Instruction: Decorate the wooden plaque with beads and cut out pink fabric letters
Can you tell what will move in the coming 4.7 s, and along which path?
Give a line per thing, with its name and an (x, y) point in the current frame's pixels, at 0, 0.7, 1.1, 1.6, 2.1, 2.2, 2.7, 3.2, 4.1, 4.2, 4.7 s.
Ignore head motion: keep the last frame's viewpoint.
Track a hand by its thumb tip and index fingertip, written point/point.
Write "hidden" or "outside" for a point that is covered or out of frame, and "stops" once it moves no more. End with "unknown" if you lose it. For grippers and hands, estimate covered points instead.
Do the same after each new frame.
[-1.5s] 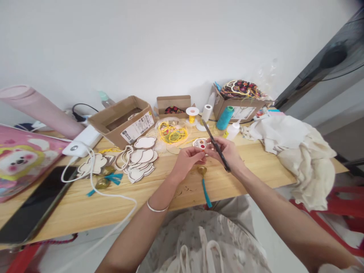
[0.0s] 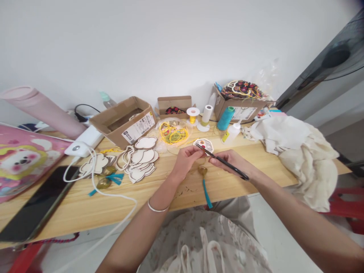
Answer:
black scissors: (225, 162) (225, 161) (225, 162) (252, 157) (270, 154) stops
white glue bottle with yellow label: (231, 133) (231, 133) (231, 133) (231, 133) (231, 133) (231, 133) (231, 133) (231, 133) (222, 119) (223, 125) (238, 119)
left hand: (205, 151)/(205, 152) (204, 150)/(205, 152) (205, 151)/(205, 152) (202, 148)/(204, 149) (200, 147)/(200, 147) (203, 149)/(202, 149) (203, 152)/(202, 151) (196, 144)/(196, 143) (198, 142)/(197, 144) (197, 142)/(195, 143) (198, 142)/(198, 142)
right hand: (210, 162)/(216, 168) (212, 161)/(208, 165) (211, 161)/(212, 168) unknown

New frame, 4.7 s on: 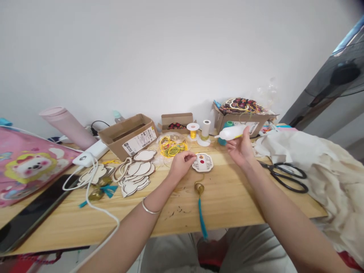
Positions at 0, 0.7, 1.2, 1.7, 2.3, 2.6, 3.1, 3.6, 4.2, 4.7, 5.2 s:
white glue bottle with yellow label: (233, 133) (213, 145) (212, 146) (210, 148) (219, 142) (220, 143) (224, 140) (223, 141) stops
left hand: (196, 158)/(196, 157) (199, 163)/(199, 162) (200, 163)/(200, 162) (199, 163)/(199, 163) (201, 164)/(202, 162) (202, 164)/(203, 162) (203, 164)/(203, 165) (205, 167)/(204, 169) stops
right hand: (245, 123)/(232, 132) (206, 151)/(210, 143) (205, 152)/(208, 146) (202, 156)/(206, 148) (211, 147)/(218, 144) (212, 147)/(219, 143) (220, 140)/(222, 140) (218, 143)/(221, 140) (215, 146)/(220, 142) stops

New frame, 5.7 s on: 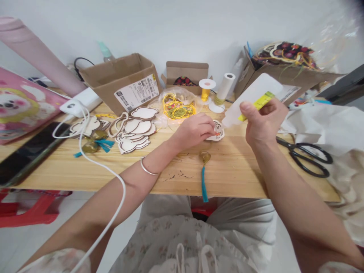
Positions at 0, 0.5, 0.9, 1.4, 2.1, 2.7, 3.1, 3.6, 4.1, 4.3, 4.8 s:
white glue bottle with yellow label: (253, 99) (251, 100) (251, 100) (259, 97) (262, 96) (264, 94) (271, 95) (268, 94) (268, 95) (268, 95) (265, 97)
left hand: (217, 132)/(213, 136) (218, 132)/(214, 135) (218, 132)/(214, 135) (214, 132)/(212, 132) (213, 134)/(204, 134) (213, 127)/(212, 128) (209, 147)/(213, 136) (208, 146)/(213, 134) (209, 149)/(213, 135) (207, 147)/(214, 136) (207, 144)/(212, 135)
right hand: (242, 104)/(247, 101) (242, 103)/(249, 101) (245, 100)/(251, 99) (260, 89)/(258, 95) (263, 90)/(260, 92) (267, 88)/(262, 93) (284, 84)/(273, 90) (281, 83)/(270, 90) (279, 84)/(270, 92) (279, 84)/(270, 89) (283, 83)/(266, 89)

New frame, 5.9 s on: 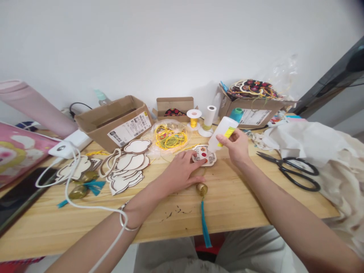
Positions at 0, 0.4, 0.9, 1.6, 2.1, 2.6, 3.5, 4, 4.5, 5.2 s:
white glue bottle with yellow label: (223, 133) (225, 133) (229, 130) (233, 129) (233, 128) (230, 130) (229, 132) (234, 132) stops
left hand: (206, 180)/(206, 161) (207, 181)/(206, 162) (204, 172)/(206, 162) (206, 159)/(206, 159) (205, 159)/(206, 158) (207, 159)/(204, 160) (204, 159)/(203, 163) (203, 150)/(202, 153) (203, 150)/(205, 153) (206, 155)/(207, 157)
right hand: (216, 136)/(221, 131) (219, 134)/(222, 130) (225, 130)/(225, 128) (228, 129)/(229, 127) (229, 128)/(230, 126) (225, 129)/(225, 127) (223, 132)/(225, 129) (224, 136)/(230, 130) (220, 140)/(227, 125) (221, 138)/(226, 128)

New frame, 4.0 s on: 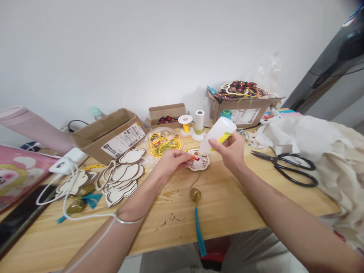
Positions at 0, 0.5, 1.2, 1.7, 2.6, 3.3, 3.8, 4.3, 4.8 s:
white glue bottle with yellow label: (218, 135) (218, 137) (216, 137) (214, 140) (214, 143) (216, 142) (217, 138) (220, 135) (218, 136)
right hand: (208, 140)/(216, 133) (205, 144)/(212, 129) (205, 143)/(211, 131) (202, 148)/(208, 136) (202, 153)/(207, 142) (203, 152)/(208, 141) (205, 144)/(213, 130) (208, 140)/(217, 134) (205, 143)/(214, 136)

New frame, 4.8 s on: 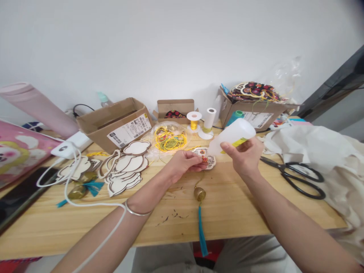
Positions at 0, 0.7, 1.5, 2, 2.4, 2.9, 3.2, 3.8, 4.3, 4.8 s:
white glue bottle with yellow label: (233, 136) (231, 140) (245, 131) (248, 130) (248, 130) (250, 130) (249, 129) (245, 130) (258, 124) (255, 136)
left hand: (205, 158)/(206, 161) (203, 155)/(205, 158) (203, 164)/(203, 163) (202, 165)/(204, 165) (200, 166)/(205, 164) (200, 178)/(207, 164) (200, 181)/(207, 164) (201, 180)/(205, 163) (202, 176)/(205, 152) (199, 171)/(206, 166)
right hand: (220, 142)/(228, 136) (216, 149)/(224, 140) (231, 136)/(240, 129) (233, 135)/(239, 130) (232, 136)/(240, 129) (233, 135)/(241, 129) (233, 134)/(240, 129) (232, 134)/(240, 129) (239, 130)/(251, 117) (240, 147)/(239, 152)

